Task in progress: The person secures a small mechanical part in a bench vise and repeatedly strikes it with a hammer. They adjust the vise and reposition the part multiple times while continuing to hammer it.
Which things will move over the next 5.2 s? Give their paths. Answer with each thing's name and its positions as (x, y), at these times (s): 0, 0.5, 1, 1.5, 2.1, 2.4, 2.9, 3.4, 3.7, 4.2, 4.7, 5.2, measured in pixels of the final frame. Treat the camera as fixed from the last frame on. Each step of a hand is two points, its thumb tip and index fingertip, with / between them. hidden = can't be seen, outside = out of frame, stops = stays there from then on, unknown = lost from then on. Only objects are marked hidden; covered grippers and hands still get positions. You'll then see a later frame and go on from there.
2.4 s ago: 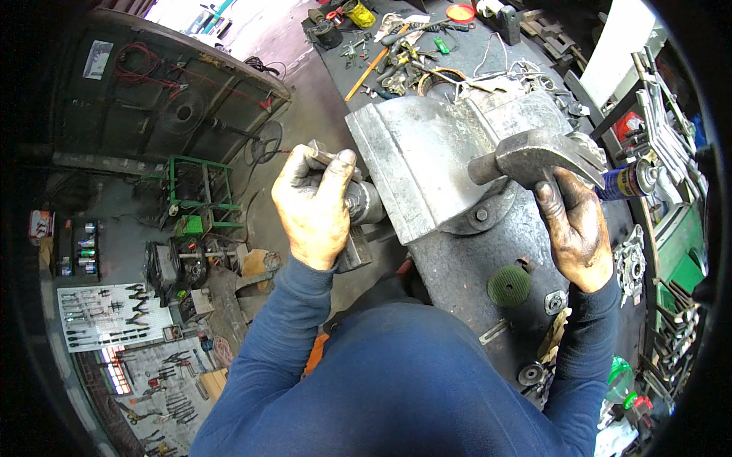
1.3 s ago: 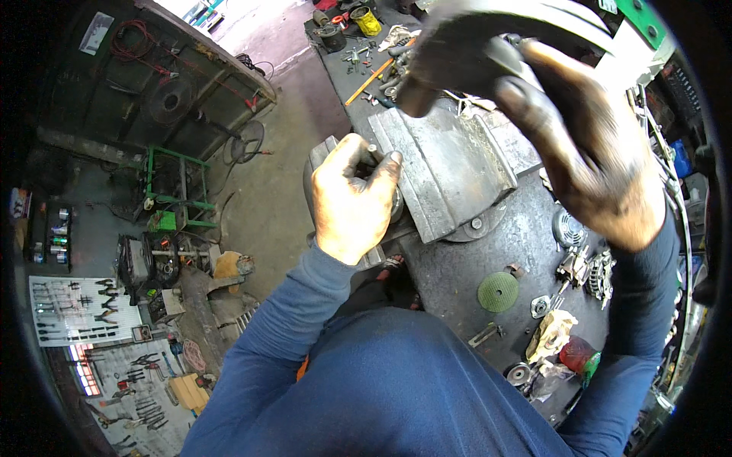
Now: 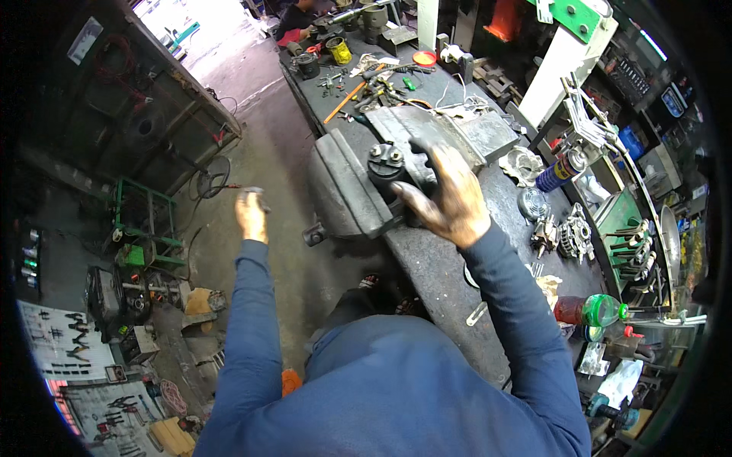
small metal punch: (262, 205) hidden hidden hidden hidden hidden hidden hidden hidden hidden hidden (305, 242)
cylindrical starter solenoid: (385, 167) (433, 169) (421, 168) (415, 146) (424, 159) (422, 164) (417, 160) (411, 157) (407, 159) (419, 167) (419, 167) (387, 163)
metal vise handle: (313, 235) (339, 226) (389, 281) (296, 209) (358, 256) (361, 258) (352, 268) (347, 246) (339, 245) (344, 232) (329, 218) (317, 230)
left hand: (258, 195)/(258, 184) (337, 223)/(343, 212) (398, 307)/(404, 305) (318, 196)/(328, 193) (366, 266)/(372, 266) (370, 258)/(381, 275) (347, 259)/(357, 248) (382, 293)/(382, 283) (353, 239)/(359, 243) (348, 208)/(355, 209) (338, 188)/(346, 189) (293, 218)/(304, 229)
right hand: (403, 187)/(417, 145) (418, 188)/(433, 157) (410, 188)/(429, 159) (403, 159)/(426, 145) (407, 160)/(445, 152) (410, 156)/(445, 158) (409, 156)/(444, 158) (401, 152)/(437, 158) (399, 157)/(438, 157) (409, 165)/(443, 168) (412, 164)/(447, 169) (493, 245)/(515, 242)

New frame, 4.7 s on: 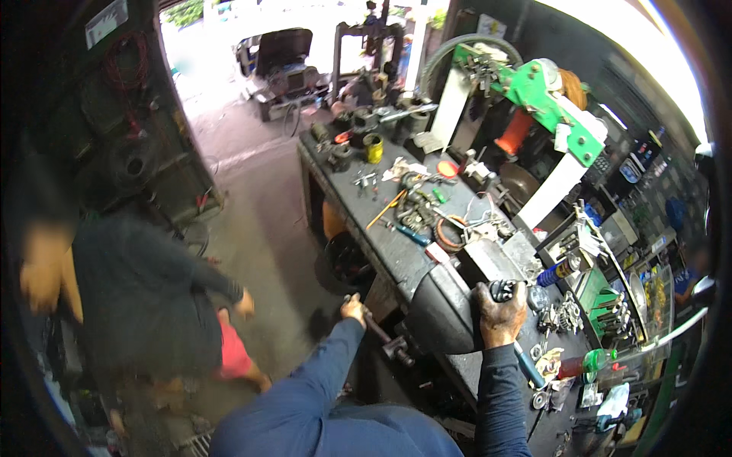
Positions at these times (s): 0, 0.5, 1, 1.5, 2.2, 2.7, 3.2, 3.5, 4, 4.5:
claw hammer: (524, 361) (524, 361) (510, 338) (506, 329) (536, 337) (579, 339) (650, 323) (604, 310) (580, 341) (581, 328)
small metal punch: hidden (320, 345) (437, 292) (496, 264) (506, 266) (507, 268) (506, 281) (506, 278) (496, 262) (497, 260)
metal vise handle: (376, 329) (396, 349) stops
left hand: (351, 290)/(359, 292) (305, 319)/(319, 331) (441, 298)/(438, 285) (504, 268)/(496, 265) (511, 277)/(505, 271) (506, 282)/(503, 275) (506, 293)/(507, 285) (507, 288)/(505, 281) (502, 268)/(496, 267) (503, 272)/(496, 271)
right hand: (479, 286)/(504, 288) (530, 336)/(542, 330) (497, 351)/(506, 331) (503, 339)/(509, 328) (516, 349)/(517, 342) (555, 346)/(543, 345) (621, 296)/(606, 294) (566, 312)/(564, 309) (556, 345)/(548, 348) (555, 331)/(547, 335)

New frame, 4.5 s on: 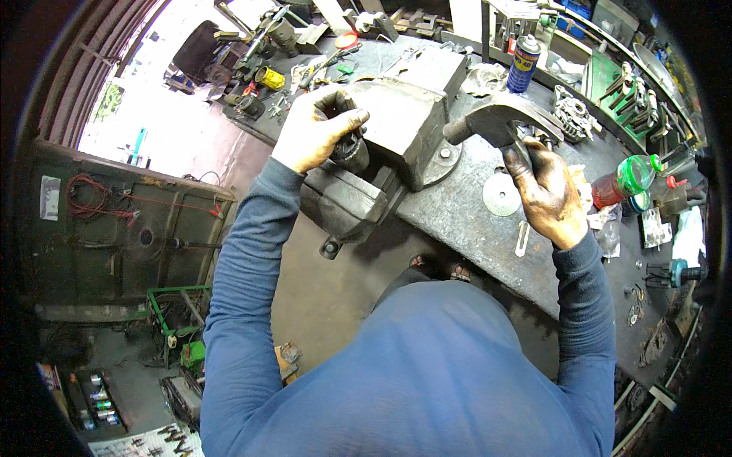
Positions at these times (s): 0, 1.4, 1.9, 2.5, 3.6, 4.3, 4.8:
claw hammer: (512, 137) (483, 55) (511, 122) (495, 112) (497, 117) (486, 128) (484, 125)
small metal punch: (347, 107) (352, 114) (341, 122) (344, 120) (322, 117) (327, 117) (330, 119)
left hand: (365, 114)/(358, 118) (365, 119)/(362, 113) (347, 115)/(348, 122) (354, 121)/(351, 128) (313, 106)/(325, 101) (334, 118)/(334, 111) (339, 117)/(338, 115)
right hand: (507, 155)/(511, 163) (484, 76)/(492, 79) (510, 129)/(515, 142) (493, 125)/(500, 132) (496, 126)/(502, 137) (490, 136)/(490, 143) (488, 129)/(488, 133)

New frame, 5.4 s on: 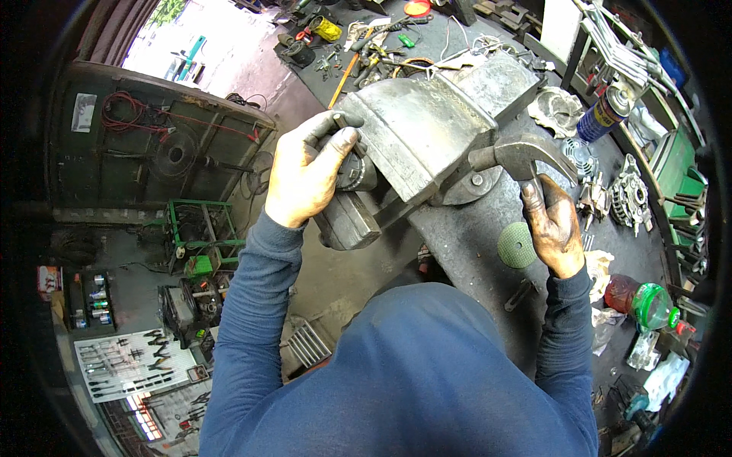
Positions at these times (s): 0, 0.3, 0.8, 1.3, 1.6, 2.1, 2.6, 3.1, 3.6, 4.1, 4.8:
claw hammer: (528, 171) (529, 169) outside (525, 92) (525, 154) (524, 145) outside (514, 55) (527, 99) (458, 63) (531, 97)
small metal punch: (349, 130) (353, 129) (371, 130) (352, 124) (342, 133) (343, 134) (364, 127) (347, 135) (343, 133) (356, 130) (322, 134)
left hand: (353, 133)/(359, 129) (358, 138)/(361, 133) (371, 150)/(367, 137) (357, 136)/(359, 132) (347, 133)/(352, 133) (350, 140)/(351, 136) (366, 147)/(360, 134) (354, 145)/(349, 138) (350, 141)/(351, 142) (361, 146)/(356, 135) (334, 135)/(344, 136)
right hand: (524, 186)/(528, 185) (525, 185)/(530, 182) (546, 66)/(532, 59) (517, 126)/(531, 135) (524, 172)/(527, 175) (522, 162)/(526, 164) (461, 73)/(464, 46) (513, 85)/(526, 103) (523, 122)/(530, 126) (467, 89)/(470, 68) (529, 116)/(531, 132)

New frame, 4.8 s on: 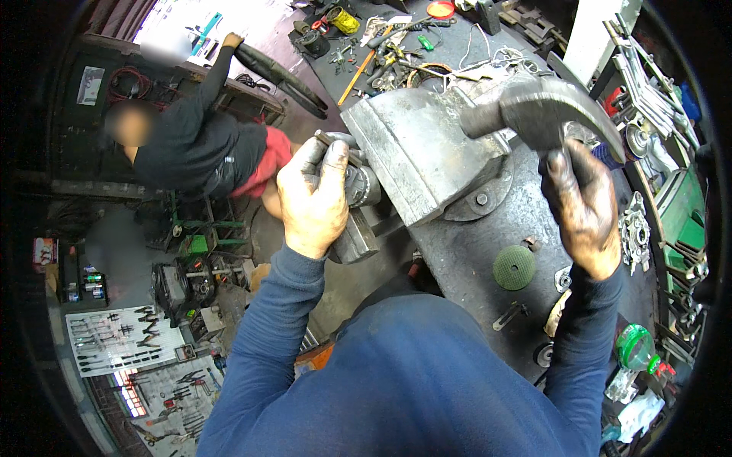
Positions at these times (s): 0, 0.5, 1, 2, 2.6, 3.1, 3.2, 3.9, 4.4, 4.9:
claw hammer: (551, 133) (555, 165) (529, 144) (489, 46) (579, 223) (573, 202) (572, 190) (390, 68) (534, 144) (550, 157)
small metal punch: (328, 143) (334, 147) (348, 144) (352, 147) (329, 153) (335, 156) (336, 155) (358, 141) (323, 147) (323, 155)
left hand: (340, 146)/(351, 146) (347, 150)/(353, 151) (354, 154)/(355, 152) (361, 160)/(356, 151) (333, 148)/(343, 147) (343, 158)/(349, 157) (347, 159)/(350, 156) (363, 156)/(358, 146) (338, 150)/(345, 148) (333, 155)/(341, 151)
right hand: (547, 156)/(545, 167) (555, 179)/(546, 201) (522, 165)/(531, 160) (494, 104)/(507, 64) (565, 236)/(560, 236) (560, 218)/(564, 207) (560, 206)/(560, 199) (430, 83)/(440, 56) (530, 160)/(529, 161) (549, 167)/(541, 170)

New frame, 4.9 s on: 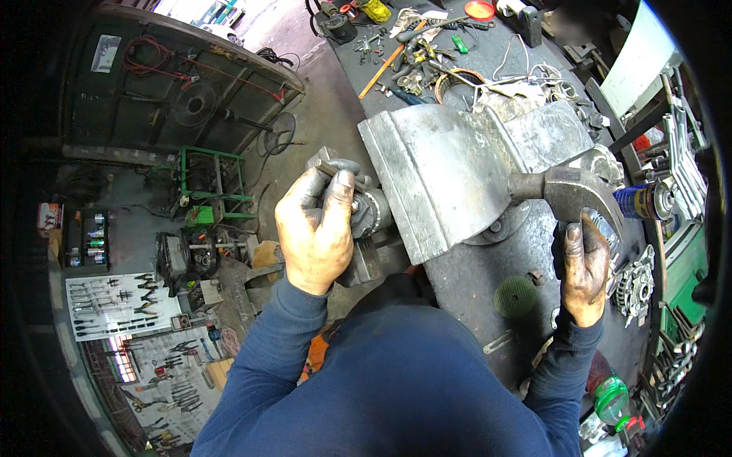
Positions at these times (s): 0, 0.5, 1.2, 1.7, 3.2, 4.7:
claw hammer: (575, 208) (563, 192) (397, 14) (568, 201) (549, 172) (421, 313)
small metal punch: (335, 173) (340, 171) (362, 157) (330, 182) (342, 153) hidden
cylindrical starter solenoid: (368, 213) (368, 213) (368, 213) (368, 213) (368, 213) (389, 216)
left hand: (346, 175)/(356, 169) (355, 182)/(356, 181) (371, 178)/(364, 170) (342, 181)/(351, 175) (352, 166)/(356, 164) (417, 227)/(423, 224)
right hand: (572, 224)/(563, 215) (556, 211)/(552, 199) (456, 99)/(469, 32) (567, 219)/(564, 220) (551, 195)/(556, 139) (418, 241)/(450, 190)

